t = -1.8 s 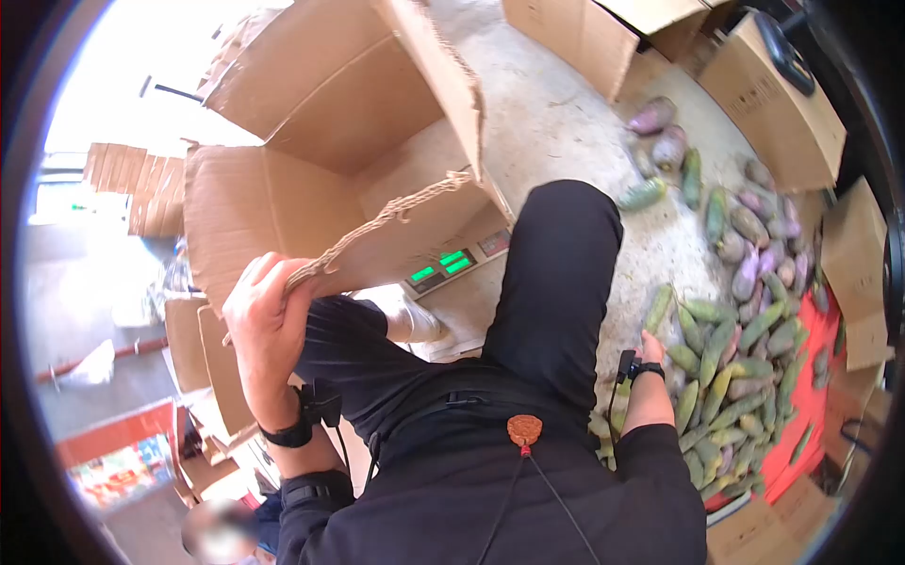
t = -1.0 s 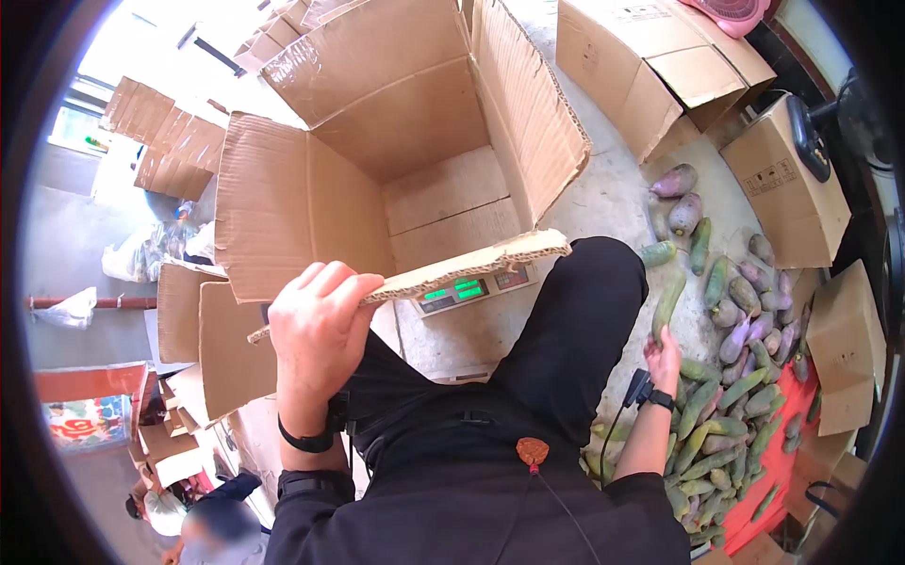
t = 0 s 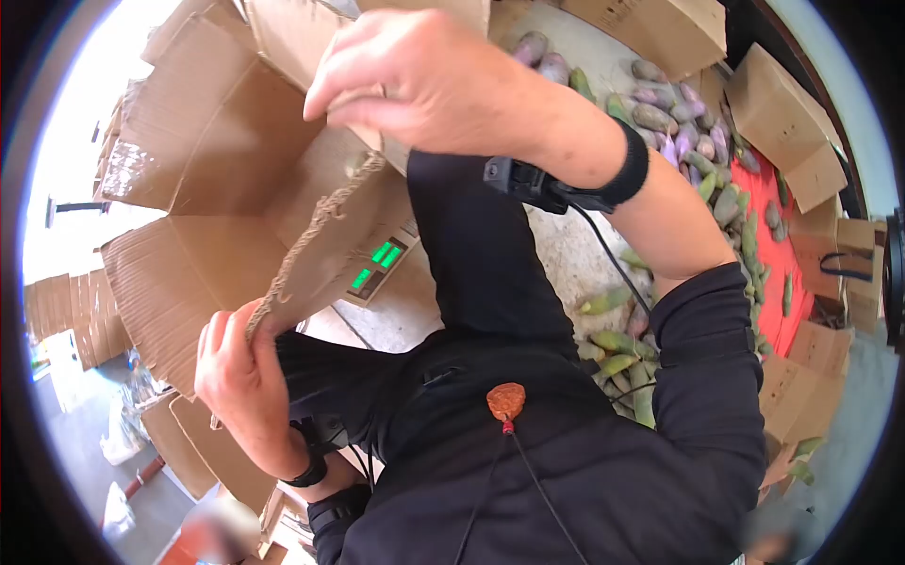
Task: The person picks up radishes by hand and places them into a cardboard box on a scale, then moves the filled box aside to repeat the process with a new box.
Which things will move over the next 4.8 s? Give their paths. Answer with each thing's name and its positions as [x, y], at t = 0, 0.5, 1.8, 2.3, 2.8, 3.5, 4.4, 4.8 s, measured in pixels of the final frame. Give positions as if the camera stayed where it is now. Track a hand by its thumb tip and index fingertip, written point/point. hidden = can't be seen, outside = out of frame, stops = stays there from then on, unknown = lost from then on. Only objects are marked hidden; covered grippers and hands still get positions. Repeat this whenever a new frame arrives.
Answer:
open cardboard box: [269, 205] [298, 203] [288, 170] [235, 210] [234, 219] [311, 210] [318, 189] [300, 179]
thick green radish: hidden hidden [609, 304] [626, 211] outside hidden [322, 160] [322, 160]
left hand: [263, 320]/[256, 307] [262, 315]/[251, 307] [266, 304]/[255, 295] [268, 319]/[259, 309] [289, 335]/[278, 327] [282, 322]/[271, 313] [274, 309]/[265, 308] [280, 309]/[271, 303]
right hand: [344, 119]/[325, 113] [605, 230]/[603, 225] [573, 299]/[571, 300] [623, 219]/[621, 224] outside [554, 117]/[548, 118] [566, 353]/[563, 349] [572, 346]/[571, 337]

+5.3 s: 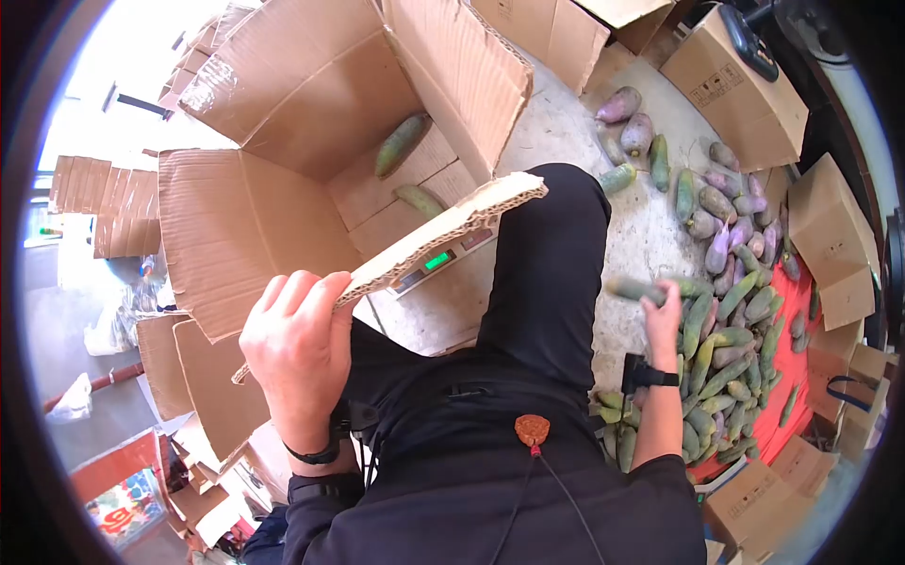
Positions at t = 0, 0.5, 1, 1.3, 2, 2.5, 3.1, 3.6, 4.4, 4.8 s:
open cardboard box: [346, 169] [354, 171] [402, 170] [404, 159] [426, 163] [412, 162] [368, 162] [363, 178] [404, 152] [404, 134]
green radish with yellow tip: [636, 290] [519, 64] hidden hidden hidden hidden [372, 232] stops
long dark green radish: hidden hidden hidden hidden [687, 386] [680, 387] [705, 191] outside [382, 176] [382, 176]
left hand: [353, 296]/[343, 282] [350, 305]/[347, 287] [357, 296]/[349, 284] [346, 290]/[335, 280] [332, 280]/[314, 268] [332, 288]/[325, 274] [353, 295]/[344, 286] [350, 303]/[344, 289] [347, 296]/[343, 282] [337, 296]/[340, 267]
right hand: [645, 301]/[658, 287] [603, 128]/[675, 5] [628, 177]/[631, 165] [653, 266]/[655, 261] [672, 385]/[683, 395] [662, 372]/[662, 380] [690, 206]/[704, 184] [404, 78]/outside [651, 249]/[660, 246] [612, 243]/[636, 253]

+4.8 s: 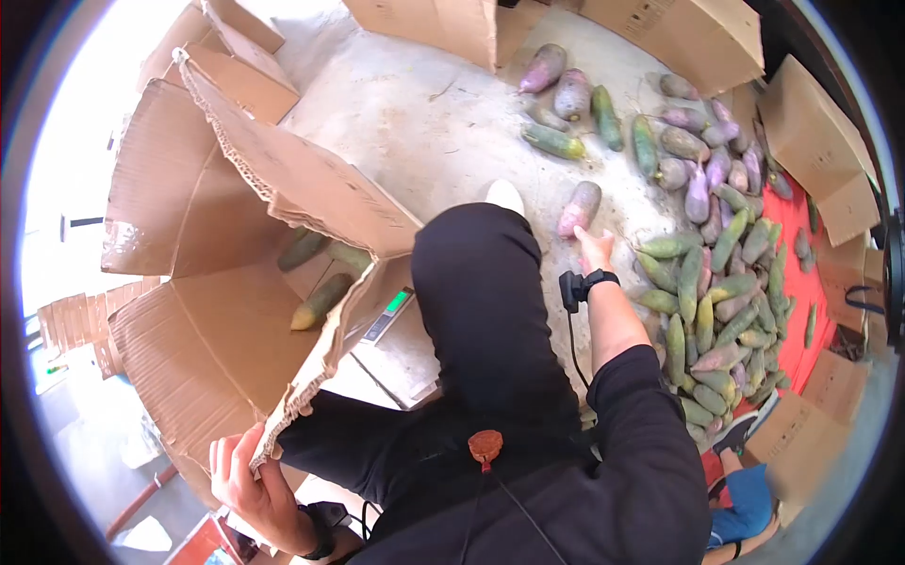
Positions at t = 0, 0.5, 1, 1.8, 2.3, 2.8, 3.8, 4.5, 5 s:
open cardboard box: [262, 261] [233, 269] [197, 331] [234, 364] [280, 319] [294, 303] [209, 368] [187, 391] [213, 394]
plump purple radish: [578, 209] [585, 203] [565, 87] [316, 291] hidden hidden [280, 246] stops
green radish with pale root end: hidden hidden hidden hidden hidden hidden [622, 379] [632, 114] [274, 372]
left hand: [266, 448]/[255, 428] [269, 448]/[252, 431] [270, 459]/[253, 443] [277, 455]/[264, 446] [262, 442]/[251, 433] [255, 440]/[246, 421] [272, 458]/[262, 452] [274, 466]/[271, 469] [274, 462]/[265, 453]
right hand: [574, 227]/[605, 227] [570, 205]/[573, 209] [552, 151]/[556, 75] [220, 402]/[179, 308] [653, 277]/[657, 260] [634, 396]/[635, 401] [605, 373]/[608, 373] [854, 242]/[833, 176] [232, 375]/[214, 345]

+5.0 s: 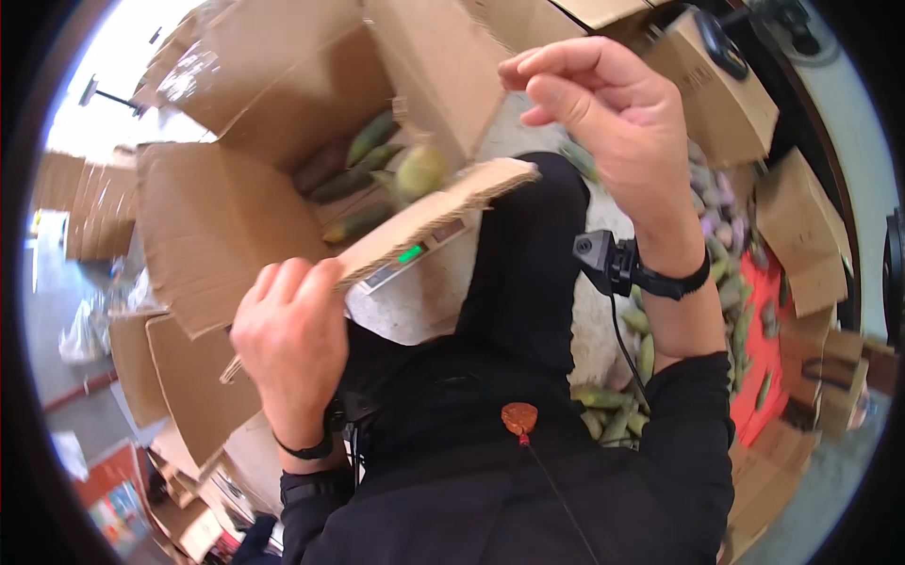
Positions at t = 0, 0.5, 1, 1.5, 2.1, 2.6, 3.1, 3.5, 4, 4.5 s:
open cardboard box: [318, 177] [402, 168] [408, 166] [404, 159] [400, 152] [331, 153] [334, 177] [401, 174] [412, 176] [391, 166]
tapered green radish: hidden hidden [647, 356] [647, 356] [608, 348] [646, 218] [349, 103] hidden hidden hidden
left hand: [336, 282]/[331, 267] [337, 265]/[325, 257] [321, 260]/[304, 244] [319, 263]/[310, 253] [336, 261]/[328, 245] [342, 297]/[342, 276] [348, 289]/[342, 272] [351, 275]/[345, 263] [339, 270]/[330, 260] [312, 263]/[300, 251]
right hand: [534, 82]/[524, 66] [669, 284]/[669, 287] [631, 376]/[638, 374] [627, 377]/[656, 370] [605, 368]/[624, 356] [644, 233]/[649, 215] [471, 64]/[455, 2] [654, 218]/[659, 204] [621, 373]/[628, 375] [609, 356]/[624, 362]

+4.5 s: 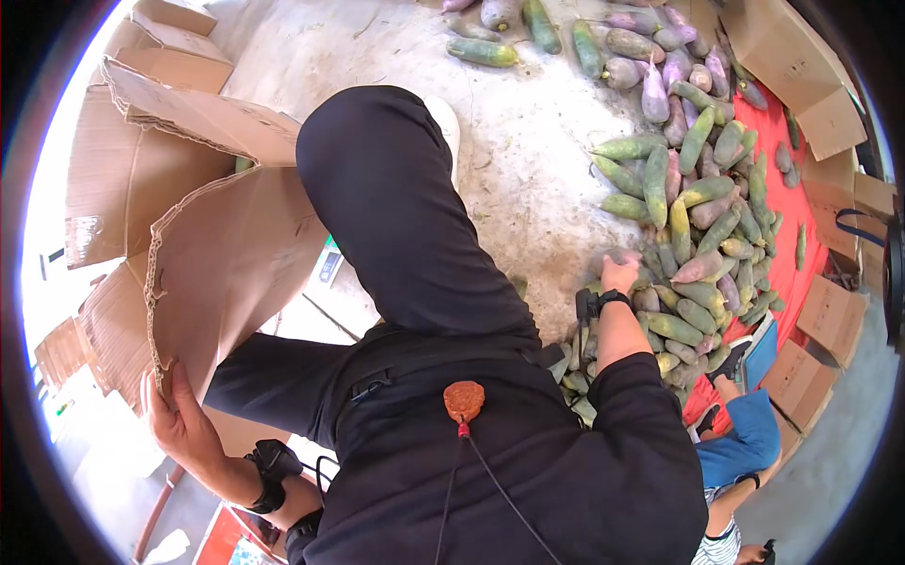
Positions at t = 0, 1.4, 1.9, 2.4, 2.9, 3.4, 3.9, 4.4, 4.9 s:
open cardboard box: [191, 233] [125, 285] [122, 310] [174, 246] [145, 281] [119, 306] [113, 309] [117, 331] [120, 323]
pinkish gray radish: [617, 264] [537, 44] [210, 151] [223, 196] [236, 233] [249, 263] stops
stout yellow-green radish: [592, 309] [592, 309] [592, 309] [592, 309] [608, 276] [595, 253] [579, 228] [566, 124] [209, 16]
left hand: [171, 369]/[164, 361] [202, 392]/[181, 377] [196, 392]/[183, 381] [184, 375]/[176, 369] [182, 384]/[173, 376] [183, 379]/[172, 375] [194, 387]/[179, 379] [200, 400]/[188, 396] [193, 398]/[187, 395]
right hand: [602, 259]/[624, 259] [454, 86]/[504, 3] [97, 285]/[54, 205] [606, 138]/[611, 120] [596, 276]/[595, 277] [595, 260]/[580, 270] [574, 225]/[564, 235] [559, 152]/[553, 139] unknown

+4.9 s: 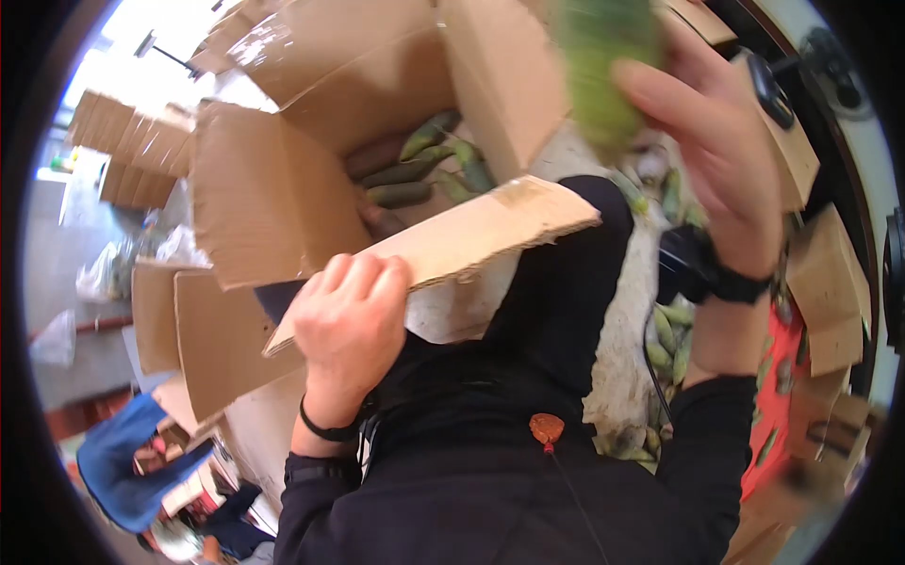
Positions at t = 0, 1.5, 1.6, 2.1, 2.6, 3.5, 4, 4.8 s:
open cardboard box: [382, 155] [394, 156] [376, 158] [342, 165] [342, 160] [486, 156] [466, 147] [424, 146]
stout yellow-green radish: [608, 71] [387, 198] stops
large dull green radish: hidden hidden [684, 344] [682, 293] [690, 59] hidden hidden [442, 140]
left hand: [393, 283]/[393, 275] [388, 284]/[391, 260] [387, 286]/[388, 262] [384, 291]/[385, 277] [391, 290]/[385, 277] [397, 260]/[390, 247] [372, 254]/[370, 246] [392, 259]/[391, 242]
right hand: [626, 77]/[589, 26] [670, 352]/[669, 358] [671, 341]/[666, 347] [677, 300]/[665, 302] [723, 143]/[673, 118] [633, 379]/[632, 379] [659, 353]/[650, 363] [663, 354]/[649, 356]

